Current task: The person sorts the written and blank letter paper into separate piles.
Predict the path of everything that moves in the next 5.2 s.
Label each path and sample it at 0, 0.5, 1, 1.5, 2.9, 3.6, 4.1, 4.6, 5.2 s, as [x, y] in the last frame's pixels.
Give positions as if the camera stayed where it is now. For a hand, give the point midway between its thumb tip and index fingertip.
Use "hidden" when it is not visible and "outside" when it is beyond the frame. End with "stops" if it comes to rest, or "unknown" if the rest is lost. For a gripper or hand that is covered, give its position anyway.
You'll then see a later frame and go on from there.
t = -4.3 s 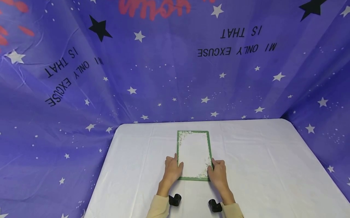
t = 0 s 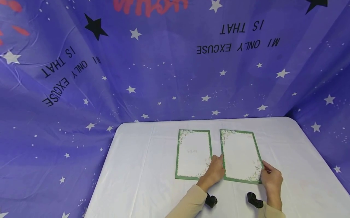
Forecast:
left hand: [223, 162] [224, 164] [224, 165] [224, 165] [187, 143] [175, 153] stops
right hand: [266, 167] [266, 170] [267, 171] [267, 172] [236, 152] [215, 153] [213, 162] [213, 159] [213, 159]

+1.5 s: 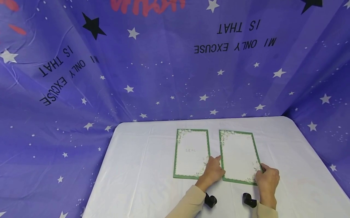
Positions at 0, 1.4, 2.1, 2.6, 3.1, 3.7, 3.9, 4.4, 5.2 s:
left hand: [222, 164] [185, 142] [173, 152] [176, 153] [177, 152] [176, 153] [176, 153] [177, 153] [171, 149]
right hand: [264, 170] [234, 151] [213, 152] [211, 161] [211, 158] [211, 158] [212, 157] [213, 157] [209, 153]

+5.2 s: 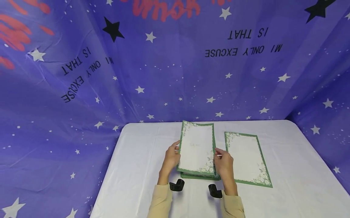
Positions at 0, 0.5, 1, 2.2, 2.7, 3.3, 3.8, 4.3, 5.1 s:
written green-bordered letter paper: [197, 148] [183, 147] [165, 148] [156, 155] stops
left hand: [179, 149] [164, 150] [147, 152] [139, 159] [138, 160] [139, 159] [139, 160] [152, 154] [182, 156]
right hand: [216, 153] [202, 151] [183, 152] [173, 160] [173, 162] [173, 160] [172, 160] [180, 157] [220, 156]

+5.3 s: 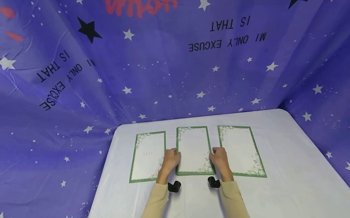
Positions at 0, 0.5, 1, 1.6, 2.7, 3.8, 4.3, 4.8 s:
blank green-bordered letter paper: [194, 150] [194, 150] [193, 149] [193, 147] [227, 147] [239, 150] stops
left hand: [177, 155] [178, 151] [177, 151] [178, 150] [208, 151] [221, 155] [222, 156] unknown
right hand: [214, 152] [212, 152] [211, 150] [212, 148] [250, 150] [263, 156] [262, 158] [262, 159]

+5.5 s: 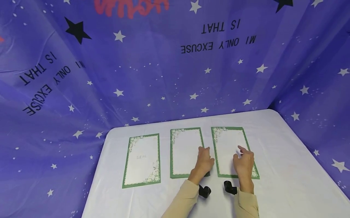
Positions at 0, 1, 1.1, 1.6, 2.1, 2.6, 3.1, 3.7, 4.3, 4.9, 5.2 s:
blank green-bordered letter paper: [188, 152] [188, 152] [188, 152] [187, 152] [186, 151] [185, 149] [195, 147] [220, 149] [231, 150] stops
left hand: [210, 153] [170, 154] [170, 155] [170, 156] [170, 156] [170, 155] [179, 154] [205, 156] [216, 156] stops
right hand: [240, 152] [205, 158] [205, 158] [205, 157] [204, 156] [204, 154] [214, 153] [242, 154] [254, 156] [256, 159] [255, 160]

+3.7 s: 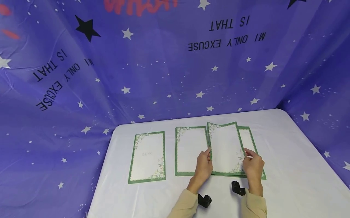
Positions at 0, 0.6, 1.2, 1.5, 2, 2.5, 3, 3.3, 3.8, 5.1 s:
blank green-bordered letter paper: [226, 148] [238, 149] stops
left hand: [210, 155] [221, 155] [222, 157] stops
right hand: [248, 154] [261, 156] [262, 159] [262, 160] [261, 162] [260, 163] [259, 160] [252, 153] [224, 150] [210, 155]

